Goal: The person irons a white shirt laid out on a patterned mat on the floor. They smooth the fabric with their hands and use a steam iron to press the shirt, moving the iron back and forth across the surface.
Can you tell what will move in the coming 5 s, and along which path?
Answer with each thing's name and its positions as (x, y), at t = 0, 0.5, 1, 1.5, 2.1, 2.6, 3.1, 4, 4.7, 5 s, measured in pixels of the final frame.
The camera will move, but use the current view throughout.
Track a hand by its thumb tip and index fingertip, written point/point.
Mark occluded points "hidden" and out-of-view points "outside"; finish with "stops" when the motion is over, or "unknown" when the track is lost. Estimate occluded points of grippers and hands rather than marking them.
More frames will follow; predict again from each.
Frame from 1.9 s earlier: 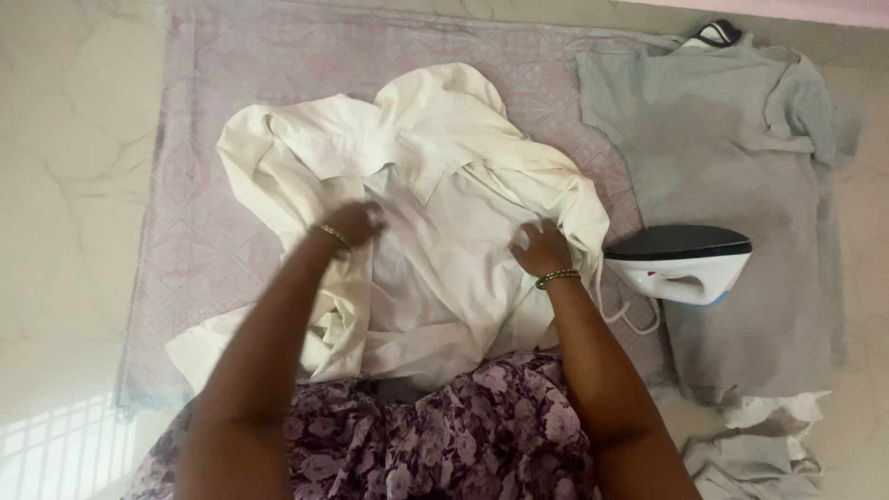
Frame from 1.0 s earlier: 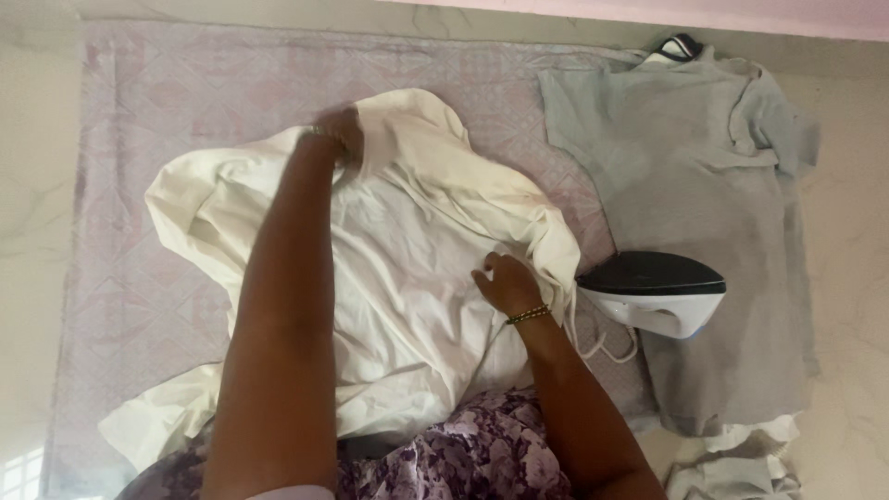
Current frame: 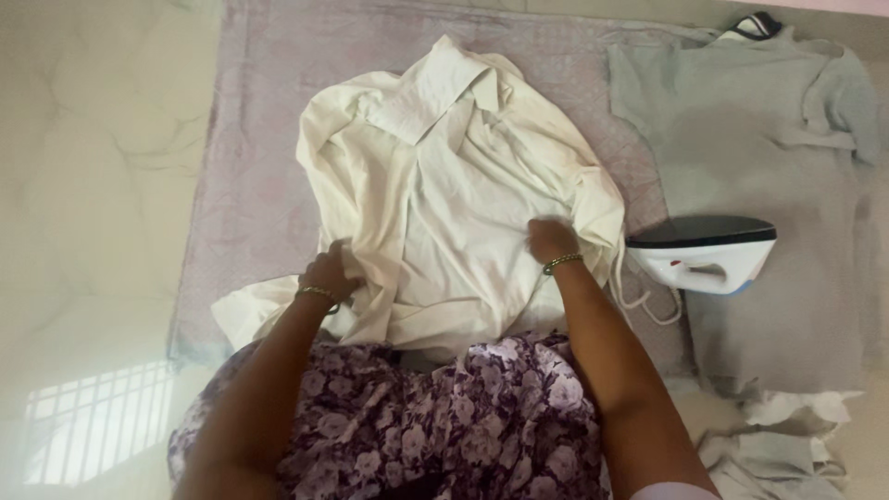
white collared shirt: (447, 206) (438, 203) (443, 200) (438, 199) (427, 204) (424, 203) (427, 192) (421, 181) (420, 203) (421, 203)
left hand: (362, 283)/(339, 241) (389, 305)/(361, 286) (404, 305)/(400, 312) (357, 276)/(329, 254) (307, 234)/(285, 226) (310, 252)/(297, 234) (374, 246)/(364, 230) (404, 282)/(398, 260) (371, 365)/(365, 353) (404, 379)/(401, 367)
right hand: (533, 234)/(536, 231) (450, 299)/(454, 274) (500, 292)/(499, 293) (433, 295)/(435, 285) (391, 343)/(375, 301) (454, 276)/(453, 251) (474, 305)/(472, 273) (430, 287)/(430, 266) (503, 301)/(482, 296) (501, 301)/(500, 300)

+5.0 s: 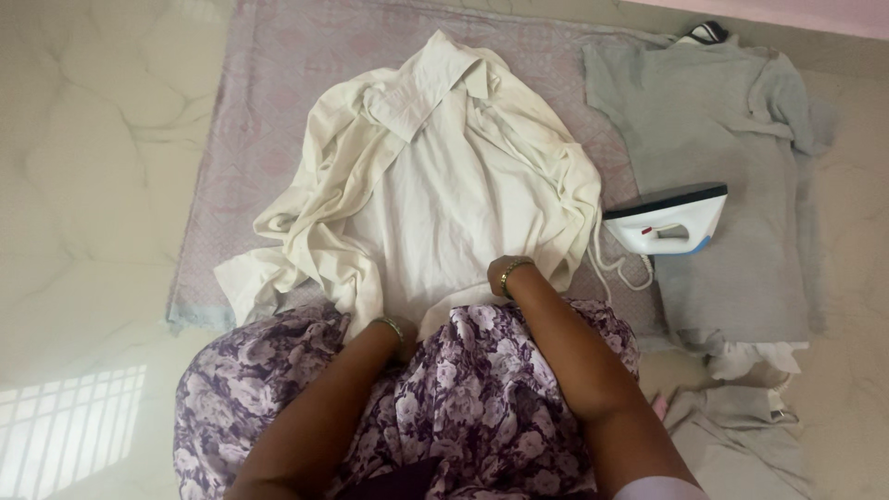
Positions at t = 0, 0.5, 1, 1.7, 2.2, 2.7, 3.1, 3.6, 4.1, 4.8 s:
white and blue iron: (670, 219) (670, 219) (670, 219) (670, 219) (686, 222) (638, 203) (442, 219) (444, 237) (434, 220) (440, 229)
left hand: (410, 356)/(406, 345) (408, 266)/(396, 244) (407, 271)/(380, 245) (431, 306)/(439, 273) (490, 320)/(495, 298) (444, 281)/(443, 256) (405, 270)/(386, 238) (407, 268)/(378, 237) (411, 277)/(379, 246) (408, 268)/(386, 236)
right hand: (504, 285)/(502, 285) (469, 226)/(473, 207) (536, 230)/(547, 233) (662, 242)/(694, 250) (676, 243)/(707, 239) (645, 210)/(668, 196) (454, 219)/(456, 185) (461, 242)/(450, 201) (448, 225)/(445, 184) (451, 230)/(454, 185)

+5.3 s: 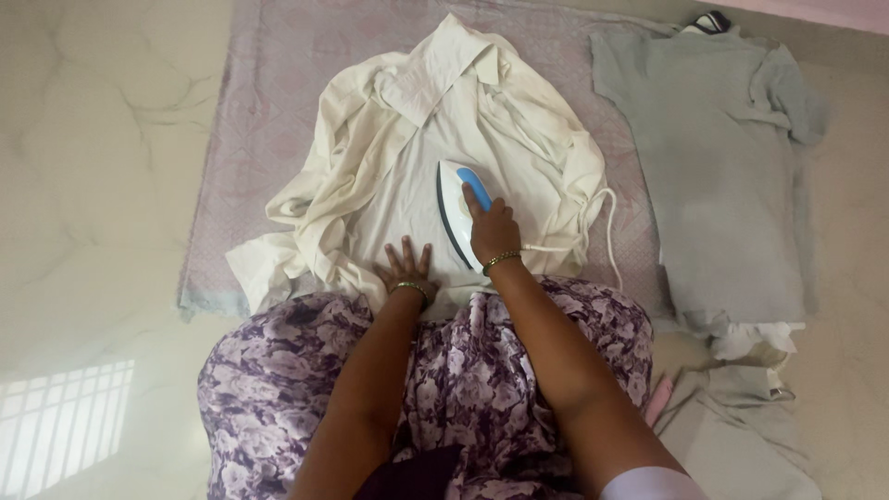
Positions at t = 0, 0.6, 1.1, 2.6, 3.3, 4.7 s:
white and blue iron: (467, 214) (463, 181) (470, 231) (453, 224) (443, 184) (473, 178)
left hand: (442, 282)/(430, 243) (440, 285)/(428, 245) (429, 267)/(415, 232) (437, 271)/(406, 231) stops
right hand: (483, 223)/(468, 186) (475, 192)/(462, 151) (487, 242)/(466, 204) (474, 233)/(448, 197) (454, 194)/(438, 152) (476, 190)/(471, 145)

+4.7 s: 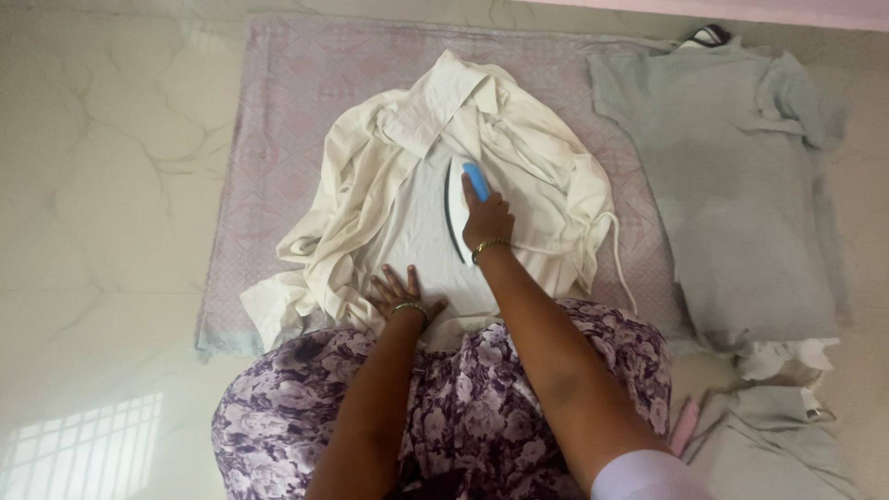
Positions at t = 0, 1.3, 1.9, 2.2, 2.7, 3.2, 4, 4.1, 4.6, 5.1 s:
white and blue iron: (472, 207) (454, 192) (467, 252) (465, 225) (459, 196) (470, 252) (465, 195) (464, 196) (468, 256) (466, 224)
right hand: (476, 219)/(467, 175) (465, 204)/(450, 162) (482, 263)/(462, 223) (476, 238)/(459, 197) (466, 208)/(454, 166) (483, 265)/(465, 225) (472, 209)/(462, 164) (471, 211)/(460, 167) (481, 269)/(462, 229) (475, 237)/(461, 195)

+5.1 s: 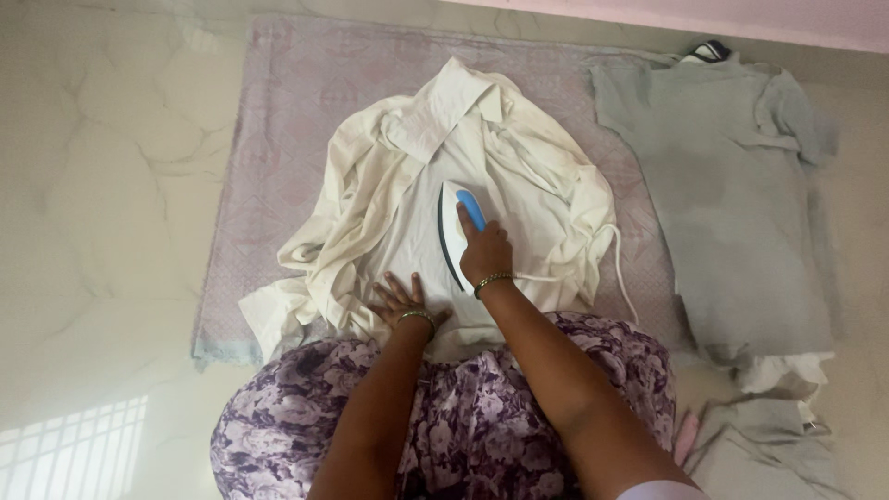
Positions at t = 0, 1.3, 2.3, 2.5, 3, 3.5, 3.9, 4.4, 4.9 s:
white and blue iron: (467, 233) (467, 250) (466, 252) (472, 266) (469, 233) (463, 216) (473, 262) (467, 229) (465, 213)
right hand: (476, 246)/(462, 204) (479, 263)/(463, 222) (480, 261)/(462, 222) (486, 279)/(467, 239) (479, 243)/(464, 202) (473, 224)/(458, 185) (489, 274)/(467, 236) (479, 238)/(464, 198) (471, 222)/(459, 181)

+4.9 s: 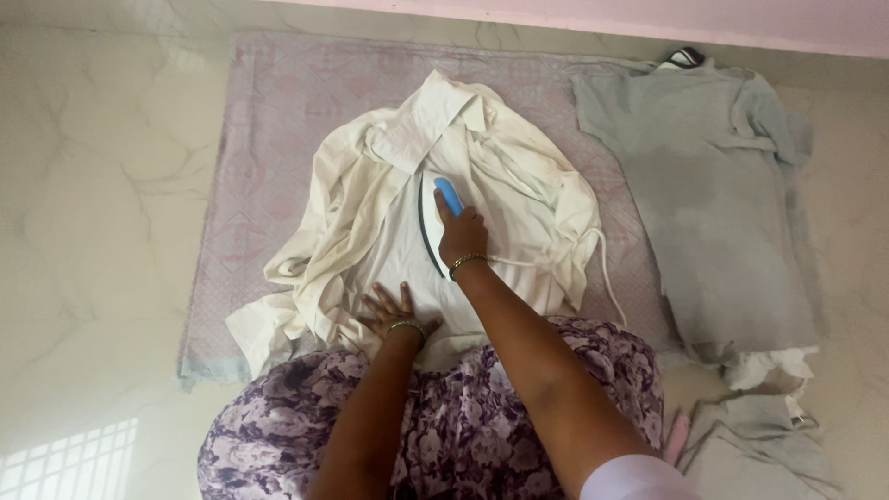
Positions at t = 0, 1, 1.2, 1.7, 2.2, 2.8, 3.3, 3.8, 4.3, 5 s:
white and blue iron: (446, 222) (448, 226) (446, 210) (452, 261) (453, 252) (450, 216) (458, 268) (454, 232) (451, 228) (459, 254)
right hand: (453, 231)/(439, 191) (457, 234)/(443, 195) (451, 221)/(440, 180) (465, 272)/(446, 232) (465, 265)/(449, 223) (456, 226)/(443, 184) (473, 280)/(454, 239) (463, 241)/(449, 200) (459, 237)/(445, 197) (470, 265)/(455, 224)

